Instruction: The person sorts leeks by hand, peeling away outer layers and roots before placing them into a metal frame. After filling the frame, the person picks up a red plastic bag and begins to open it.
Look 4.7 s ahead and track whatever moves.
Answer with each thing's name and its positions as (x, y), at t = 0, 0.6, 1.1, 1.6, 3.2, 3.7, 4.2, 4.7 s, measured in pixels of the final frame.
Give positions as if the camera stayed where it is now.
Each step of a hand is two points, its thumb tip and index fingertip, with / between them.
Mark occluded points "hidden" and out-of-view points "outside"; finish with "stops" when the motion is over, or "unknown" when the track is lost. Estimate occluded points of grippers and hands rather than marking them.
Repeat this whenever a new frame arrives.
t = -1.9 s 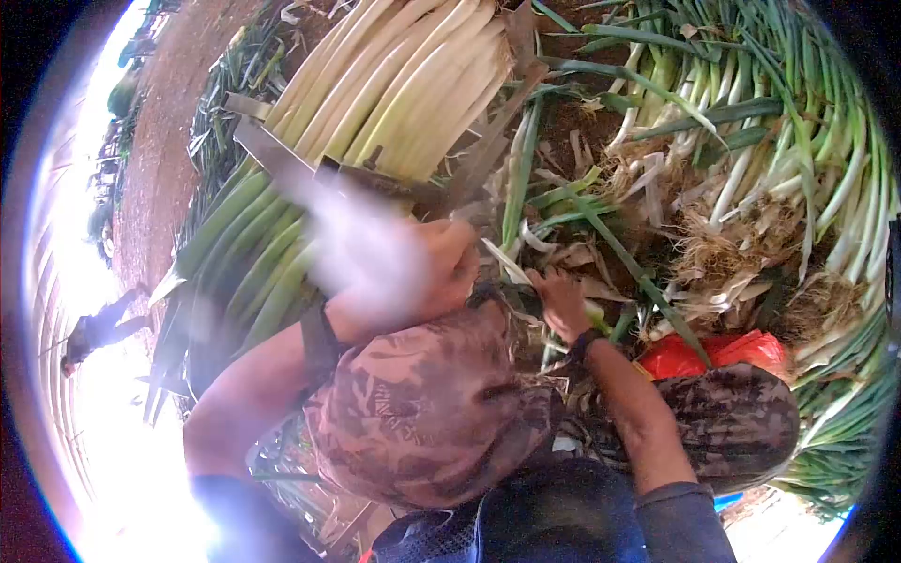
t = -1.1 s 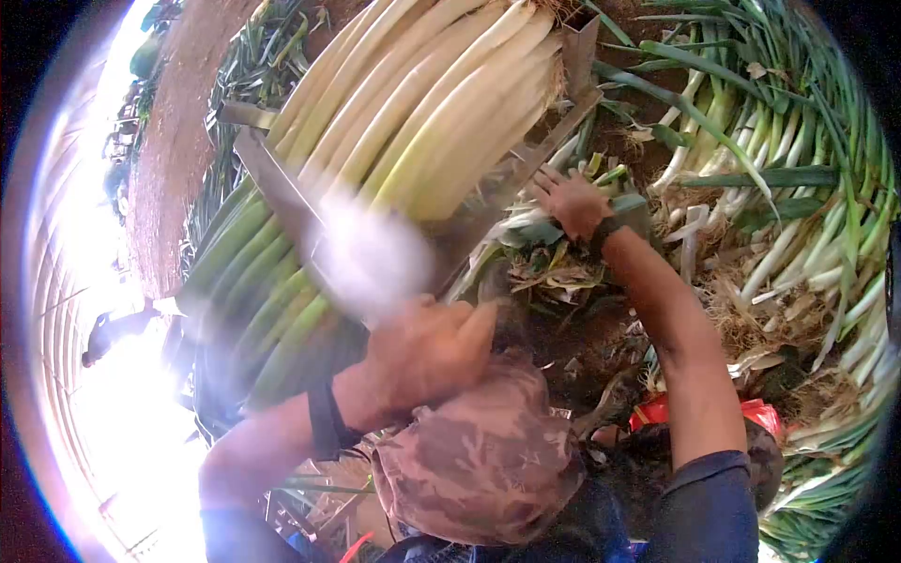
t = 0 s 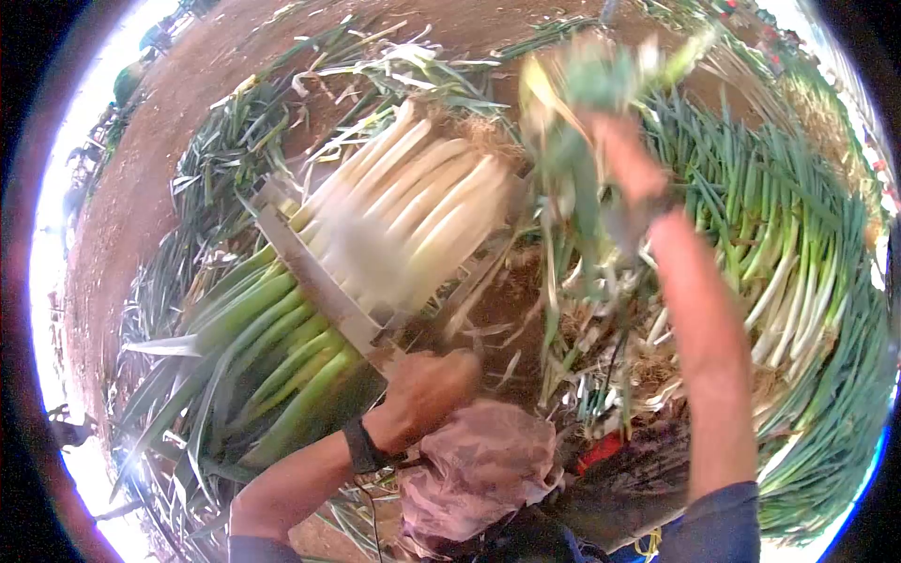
metal frame filled with leeks: (345, 267) (345, 267) (345, 267) (363, 320) (385, 307) (399, 352) (401, 319) (401, 352)
metal end plate: (518, 200) (518, 200) (518, 200) (556, 279) (659, 213) (686, 239) stops
red plastic bag: (600, 452) (600, 452) (600, 452) (600, 452) (600, 452) (600, 452) (600, 452) (612, 488)
left hand: (463, 377)/(455, 374) (457, 376)/(453, 375) (442, 462)/(448, 447) (428, 480)/(430, 445) (415, 457)/(411, 426) (411, 446)/(409, 415) (365, 414)/(367, 390) (322, 405)/(334, 396)
right hand: (586, 131)/(590, 130) (554, 360)/(554, 344) (633, 283)/(629, 295) (554, 274)/(538, 266) (677, 233)/(677, 224) unknown

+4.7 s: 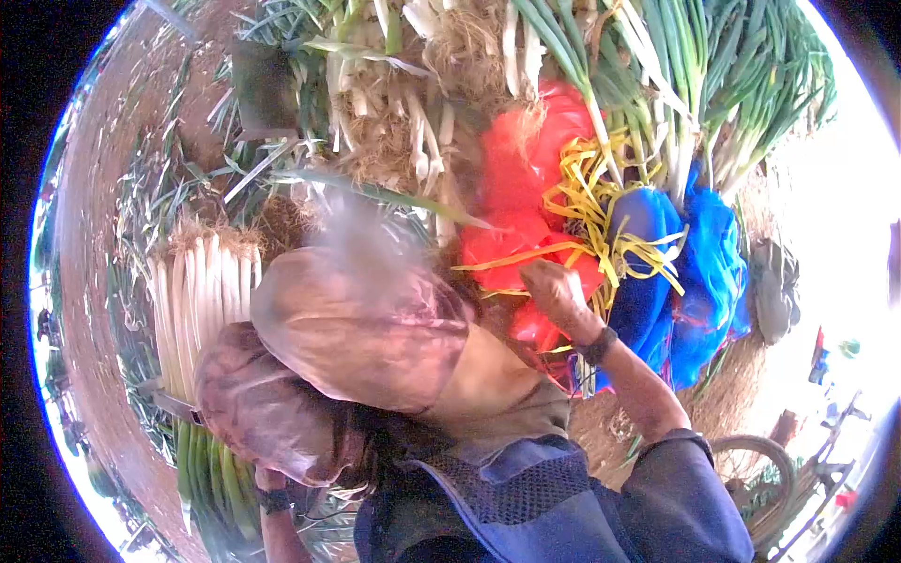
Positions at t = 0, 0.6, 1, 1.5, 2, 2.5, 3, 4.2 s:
red plastic bag: (524, 260) (526, 242) (587, 238) (572, 287) (555, 261) (538, 339) (526, 343) (461, 305)
left hand: (264, 448)/(272, 436) (237, 413)/(239, 399) (325, 454)/(321, 442) (578, 342)/(542, 309) (551, 313)/(532, 315) (495, 341)/(508, 302) (478, 348)/(475, 294) (338, 343)/(353, 326)
right hand: (535, 273)/(528, 261) (584, 194)/(584, 186) (619, 262)/(609, 265) (591, 325)/(583, 318) (532, 374)/(535, 344) (650, 295)/(591, 291) (607, 308)/(596, 292) (686, 249)/(682, 257)

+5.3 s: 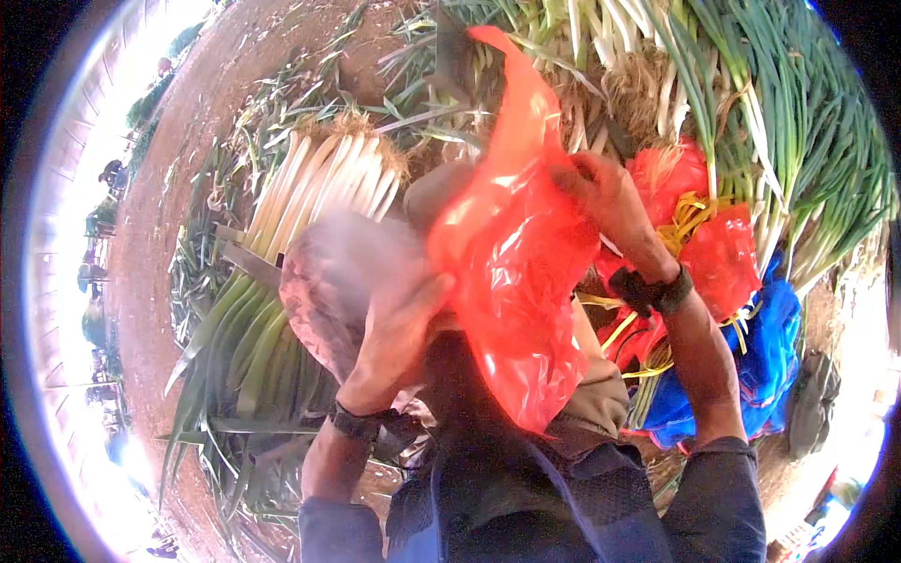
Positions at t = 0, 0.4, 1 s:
red plastic bag: (514, 253) (562, 300) (602, 236)
left hand: (447, 272)/(458, 272) (556, 266)/(551, 265) (603, 267)/(599, 255)
right hand: (561, 165)/(564, 172) (578, 256)/(555, 264) (621, 260)/(643, 269)

